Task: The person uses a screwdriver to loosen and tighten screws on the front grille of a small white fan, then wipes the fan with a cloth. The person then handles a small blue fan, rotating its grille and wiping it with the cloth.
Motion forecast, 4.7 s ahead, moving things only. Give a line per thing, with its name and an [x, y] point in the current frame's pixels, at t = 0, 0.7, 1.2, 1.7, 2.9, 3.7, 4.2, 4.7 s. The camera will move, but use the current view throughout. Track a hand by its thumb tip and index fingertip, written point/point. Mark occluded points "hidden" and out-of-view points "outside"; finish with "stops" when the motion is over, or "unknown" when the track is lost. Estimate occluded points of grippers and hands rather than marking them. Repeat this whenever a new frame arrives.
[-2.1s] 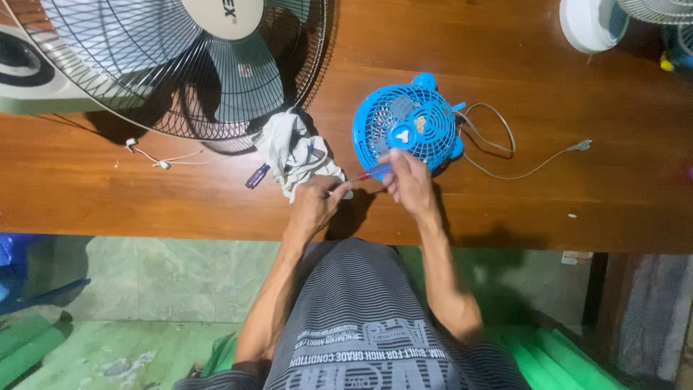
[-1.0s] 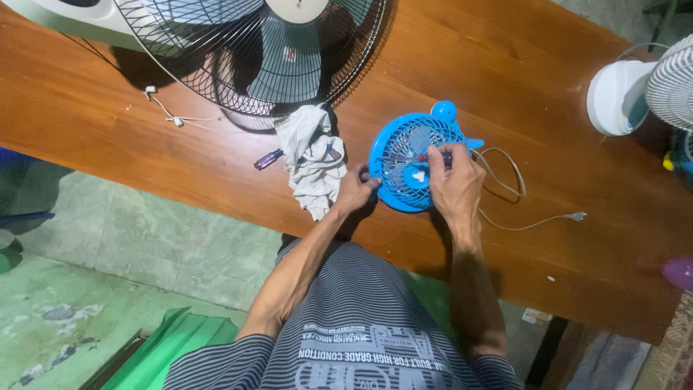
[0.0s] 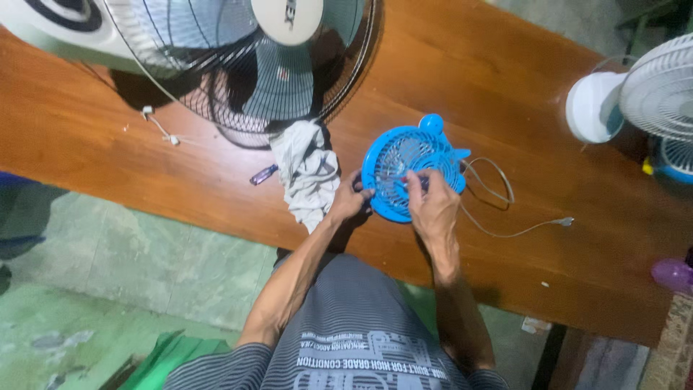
screwdriver with purple and red handle: [409, 180] [402, 175] [401, 169] [407, 165] [406, 167] [408, 165] [411, 164] [418, 160]
small blue fan: [410, 173] [412, 178] [413, 182] [413, 180] [415, 165] [419, 160] stops
right hand: [410, 175]/[417, 174] [399, 172]/[408, 166] [394, 171]/[406, 173] [402, 165]/[417, 166] [403, 166]/[411, 158] [410, 169]/[413, 161] [411, 165]/[421, 157] [414, 162]/[428, 154]

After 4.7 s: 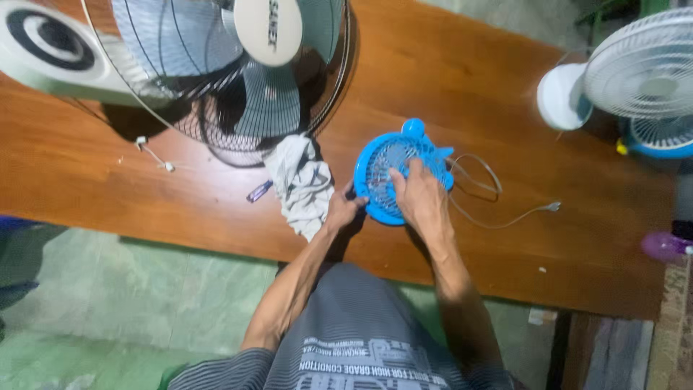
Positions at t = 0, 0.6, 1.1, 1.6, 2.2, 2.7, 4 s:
screwdriver with purple and red handle: [398, 173] [393, 188] stops
small blue fan: [402, 177] [403, 193] stops
left hand: [366, 200]/[359, 179] [370, 212]/[365, 191] [368, 214]/[365, 197] [368, 215]/[362, 194] stops
right hand: [395, 176]/[407, 167] [390, 192]/[390, 178] [388, 196]/[391, 178] [390, 192]/[395, 174] [392, 191]/[393, 176] [387, 194]/[390, 177] [386, 195]/[391, 177]

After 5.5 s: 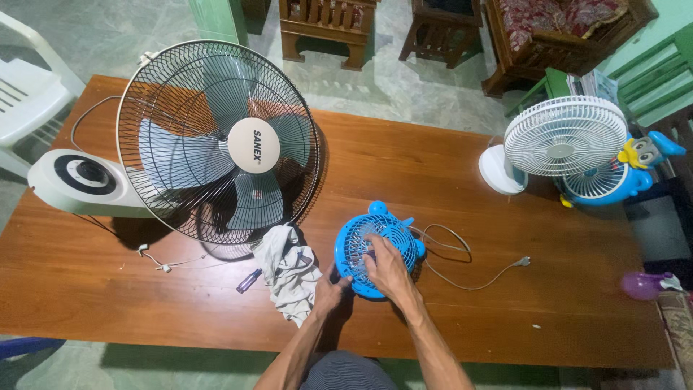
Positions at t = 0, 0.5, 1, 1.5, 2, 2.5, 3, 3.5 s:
screwdriver with purple and red handle: [368, 250] [368, 252] [369, 247] [368, 250] [372, 243] [383, 241] [395, 252] [394, 258]
small blue fan: [376, 255] [376, 257] [376, 252] [376, 248] [376, 239] [368, 231] [364, 238] [362, 236]
left hand: [350, 277]/[344, 258] [349, 278]/[343, 258] [349, 276]/[341, 258] [348, 276]/[339, 256] [349, 267]/[337, 252] [343, 264]/[335, 253] [334, 263]/[330, 259] [326, 262]/[334, 268]
right hand: [365, 255]/[366, 237] [364, 255]/[365, 240] [362, 246]/[374, 223] [367, 253]/[368, 229] [372, 244]/[377, 224] [383, 239]/[394, 222] [388, 249]/[400, 240] [383, 254]/[395, 247]

